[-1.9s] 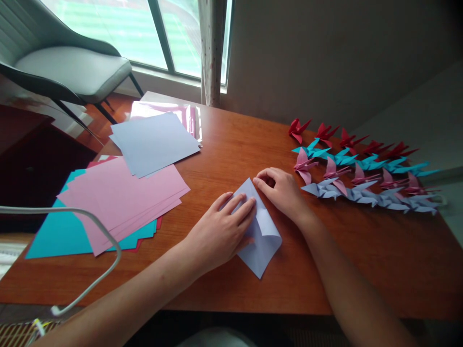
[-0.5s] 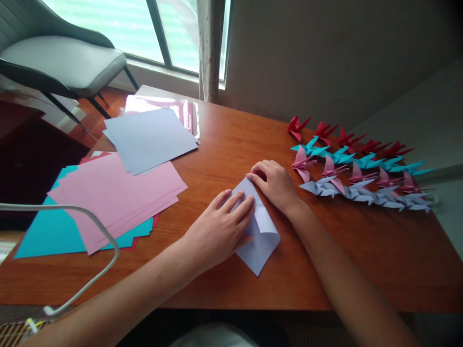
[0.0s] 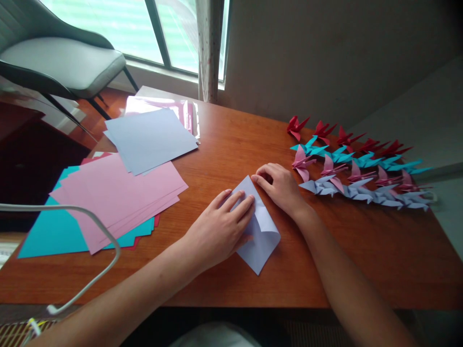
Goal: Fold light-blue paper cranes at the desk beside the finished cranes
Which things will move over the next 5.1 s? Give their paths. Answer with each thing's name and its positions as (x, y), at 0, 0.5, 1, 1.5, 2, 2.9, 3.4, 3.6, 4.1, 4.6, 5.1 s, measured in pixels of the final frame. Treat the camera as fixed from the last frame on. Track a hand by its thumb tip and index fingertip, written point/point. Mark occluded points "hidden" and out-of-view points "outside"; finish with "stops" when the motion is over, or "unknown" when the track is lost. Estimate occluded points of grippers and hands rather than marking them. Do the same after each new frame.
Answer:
left hand: (254, 236)/(257, 207) (254, 235)/(258, 206) (253, 235)/(257, 207) (253, 235)/(257, 207) (252, 235)/(260, 206) (250, 234)/(259, 200) (251, 234)/(258, 208) (250, 234)/(257, 208) (233, 210)/(222, 188) (229, 205)/(217, 196) (230, 198)/(233, 185)
right hand: (254, 176)/(258, 181) (260, 201)/(267, 200) (249, 175)/(255, 178) (251, 184)/(260, 185) (261, 205)/(271, 202) (259, 198)/(268, 198) (249, 171)/(259, 174) (250, 165)/(257, 171) (265, 196)/(263, 185) (271, 196)/(266, 192) (265, 197)/(257, 183)

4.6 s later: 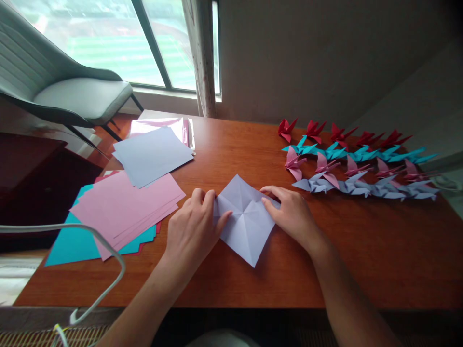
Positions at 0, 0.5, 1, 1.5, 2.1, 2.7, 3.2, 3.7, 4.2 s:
light-blue creased origami paper: (245, 217) (246, 215) (243, 217) (246, 217) (248, 219) (249, 219) (249, 228) stops
left hand: (224, 210)/(213, 201) (223, 202)/(225, 190) (231, 203)/(232, 190) (231, 219)/(238, 191) (243, 219)/(242, 193) (252, 227)/(246, 197) (252, 246)/(243, 208) (257, 249)/(245, 208) unknown
right hand: (265, 198)/(260, 194) (258, 199)/(249, 186) (249, 206)/(241, 196) (249, 205)/(241, 197) (250, 204)/(242, 194) (254, 199)/(248, 190) (250, 203)/(244, 191) (249, 196)/(241, 187) (249, 198)/(240, 184)

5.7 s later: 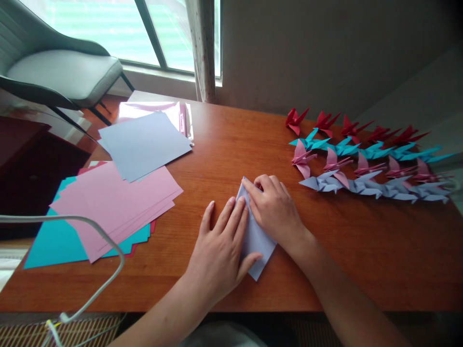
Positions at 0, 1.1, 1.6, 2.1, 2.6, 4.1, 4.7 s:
light-blue creased origami paper: (253, 230) (254, 229) (253, 229) (255, 230) (260, 223) stops
right hand: (251, 195)/(243, 181) (250, 196)/(243, 181) (251, 194)/(244, 178) (250, 191)/(243, 179) (238, 193)/(245, 178) (241, 185)/(250, 176) (235, 201)/(244, 180)

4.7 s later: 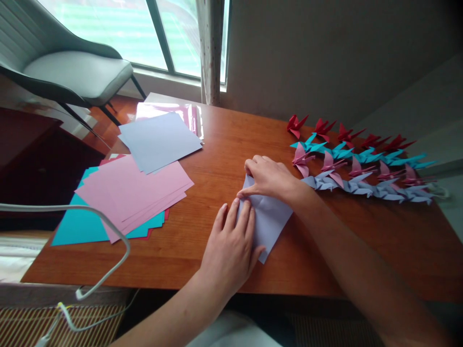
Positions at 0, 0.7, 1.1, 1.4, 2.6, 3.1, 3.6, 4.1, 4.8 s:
light-blue creased origami paper: (263, 216) (262, 214) (262, 213) (262, 215) (262, 215) (259, 212) (241, 239) (240, 242) (245, 235)
right hand: (240, 195)/(249, 176) (243, 168)/(253, 162) (246, 167)/(251, 168) (241, 190)/(249, 172) (243, 172)/(246, 160) (268, 178)/(266, 173) (275, 201)/(273, 194) (271, 208)/(267, 197) (293, 197)/(285, 190)

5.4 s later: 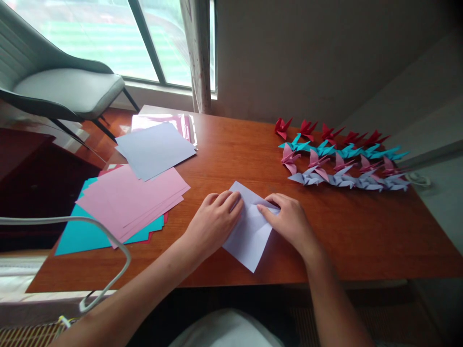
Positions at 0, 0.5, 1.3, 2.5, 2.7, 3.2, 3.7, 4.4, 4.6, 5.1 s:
left hand: (240, 213)/(244, 204) (238, 211)/(238, 188) (240, 212)/(235, 185) (240, 212)/(235, 185) (240, 212)/(234, 185) (240, 211)/(235, 184) (240, 211)/(235, 185) (240, 211)/(235, 184) (240, 212)/(235, 184) (236, 212)/(234, 189)
right hand: (259, 206)/(263, 208) (266, 212)/(270, 213) (267, 212)/(270, 201) (264, 213)/(258, 203) (263, 217)/(253, 201) (263, 221)/(246, 210) (262, 223)/(245, 214) stops

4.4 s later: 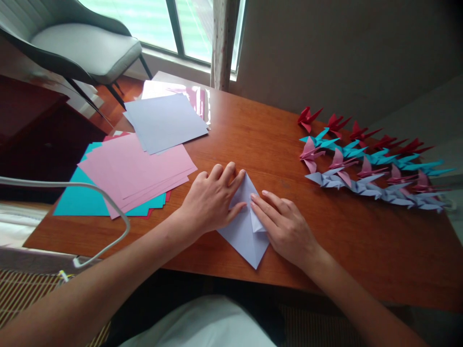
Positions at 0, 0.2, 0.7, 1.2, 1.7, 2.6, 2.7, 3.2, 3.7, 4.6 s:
left hand: (246, 202)/(245, 172) (246, 203)/(245, 172) (243, 202)/(243, 177) (245, 220)/(251, 200) (251, 228)/(253, 202) (239, 215)/(251, 200) stops
right hand: (266, 219)/(249, 207) (266, 219)/(249, 206) (266, 219)/(248, 207) (267, 219)/(249, 205) (269, 242)/(262, 210) (252, 184)/(247, 179) stops

